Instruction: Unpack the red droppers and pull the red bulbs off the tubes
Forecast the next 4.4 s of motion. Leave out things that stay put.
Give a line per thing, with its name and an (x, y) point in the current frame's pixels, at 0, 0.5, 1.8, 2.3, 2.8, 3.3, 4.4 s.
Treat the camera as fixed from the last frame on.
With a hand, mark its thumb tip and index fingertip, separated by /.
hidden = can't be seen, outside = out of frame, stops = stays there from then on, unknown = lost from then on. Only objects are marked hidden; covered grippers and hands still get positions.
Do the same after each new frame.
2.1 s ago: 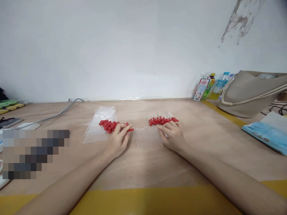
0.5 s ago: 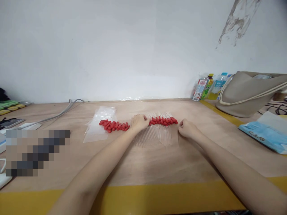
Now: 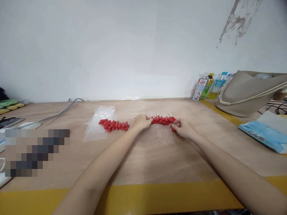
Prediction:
dropper with red bulb: (148, 119) (146, 118) (147, 142) (148, 144) (146, 146) (166, 128) hidden
left hand: (153, 119)/(149, 123) (146, 122)/(144, 126) (144, 143)/(147, 142) (143, 145)/(145, 146) (140, 145)/(142, 147) (129, 133)/(133, 127) (165, 151)/(159, 136)
right hand: (173, 126)/(175, 124) (175, 150)/(169, 124) (152, 143)/(151, 142) (154, 145)/(151, 144) (157, 146)/(151, 145) (168, 128)/(165, 127) (167, 125)/(165, 125)

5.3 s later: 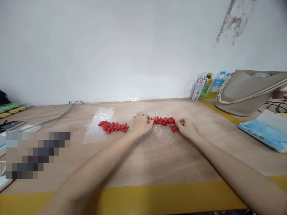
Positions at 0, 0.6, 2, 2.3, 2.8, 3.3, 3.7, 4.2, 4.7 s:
dropper with red bulb: (149, 119) (148, 116) (145, 147) (145, 148) (153, 137) (153, 133) hidden hidden hidden
dropper with red bulb: hidden hidden (147, 122) (147, 122) (147, 122) (147, 122) (147, 122) (147, 122) (142, 130)
left hand: (152, 120)/(150, 121) (150, 117)/(146, 121) (141, 148)/(143, 146) (139, 148)/(141, 148) (128, 139)/(130, 139) (119, 117)/(119, 115) (128, 117)/(124, 118) (151, 122)/(146, 121) (139, 133)/(137, 134)
right hand: (176, 120)/(178, 123) (176, 119)/(177, 121) (149, 146)/(147, 147) (151, 149)/(146, 147) (159, 139)/(154, 137) (155, 130)/(153, 130) (148, 136)/(152, 136) (154, 127)/(155, 128) (155, 132)/(155, 119)

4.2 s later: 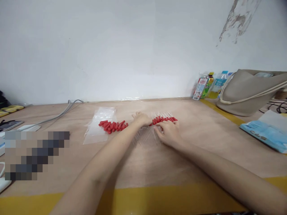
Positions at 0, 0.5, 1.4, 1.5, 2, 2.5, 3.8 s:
dropper with red bulb: (148, 122) (144, 131) (147, 137) (147, 138) (147, 139) (146, 139) (153, 134)
left hand: (152, 121)/(146, 121) (141, 133)/(138, 134) (146, 139)/(148, 137) (145, 139)/(147, 137) (145, 139)/(147, 139) (144, 140)/(145, 140) (157, 150)/(153, 129)
right hand: (155, 127)/(157, 128) (156, 133)/(157, 119) (150, 139)/(147, 136) (151, 139)/(147, 138) (156, 140)/(149, 139) (159, 141)/(149, 140) (153, 133)/(154, 133)

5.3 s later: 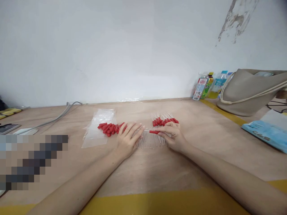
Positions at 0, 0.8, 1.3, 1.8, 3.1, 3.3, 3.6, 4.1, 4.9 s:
dropper with red bulb: (152, 131) (148, 142) (149, 142) (149, 142) hidden hidden hidden hidden hidden
dropper with red bulb: hidden hidden hidden hidden hidden hidden hidden (176, 115) (150, 135)
left hand: (141, 136)/(145, 129) (145, 143)/(148, 143) (144, 144)/(147, 144) (145, 143)/(147, 143) (139, 143)/(140, 136) (139, 142)/(140, 136) (139, 142)/(141, 136) (138, 140)/(141, 134) (145, 137)/(147, 135)
right hand: (159, 133)/(155, 130) (153, 141)/(150, 139) (157, 139)/(151, 139) (158, 139)/(152, 138) (177, 126)/(176, 126) (177, 123)/(177, 126) (180, 116)/(181, 121) (174, 116)/(175, 117) (151, 137)/(149, 132)

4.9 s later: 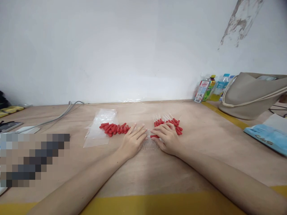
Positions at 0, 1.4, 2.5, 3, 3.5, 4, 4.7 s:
dropper with red bulb: (152, 136) (137, 130) hidden hidden hidden hidden hidden
dropper with red bulb: hidden hidden hidden (180, 119) (180, 117) (156, 124) (148, 139)
left hand: (147, 138)/(149, 136) (132, 134)/(136, 132) (137, 137)/(137, 134) (135, 135)/(137, 135) (136, 135)/(137, 136) (134, 134)/(135, 122) (145, 138)/(150, 136)
right hand: (153, 137)/(151, 133) (167, 131)/(162, 127) (180, 125)/(180, 127) (178, 119)/(178, 121) (179, 116)/(180, 118) (159, 127)/(153, 123) (152, 138)/(150, 136)

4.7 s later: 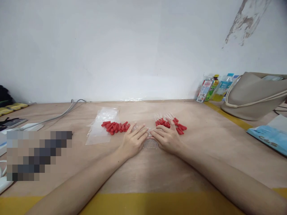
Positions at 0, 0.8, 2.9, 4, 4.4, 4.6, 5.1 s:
dropper with red bulb: (150, 137) (141, 133) hidden hidden hidden hidden hidden
dropper with red bulb: hidden hidden (178, 116) (151, 142) (152, 143) (142, 135) (136, 134)
red rubber bulb: hidden hidden hidden hidden hidden (167, 132) (185, 118)
left hand: (147, 137)/(151, 135) (137, 136)/(142, 134) (149, 148)/(150, 135) (148, 142)/(152, 141) (147, 145)/(151, 141) (139, 137)/(143, 134) (135, 131)/(140, 128)
right hand: (153, 137)/(151, 135) (164, 134)/(157, 132) (176, 112)/(178, 116) (157, 142)/(152, 140) (161, 144)/(155, 143) (169, 133)/(164, 130) (185, 118)/(186, 117)

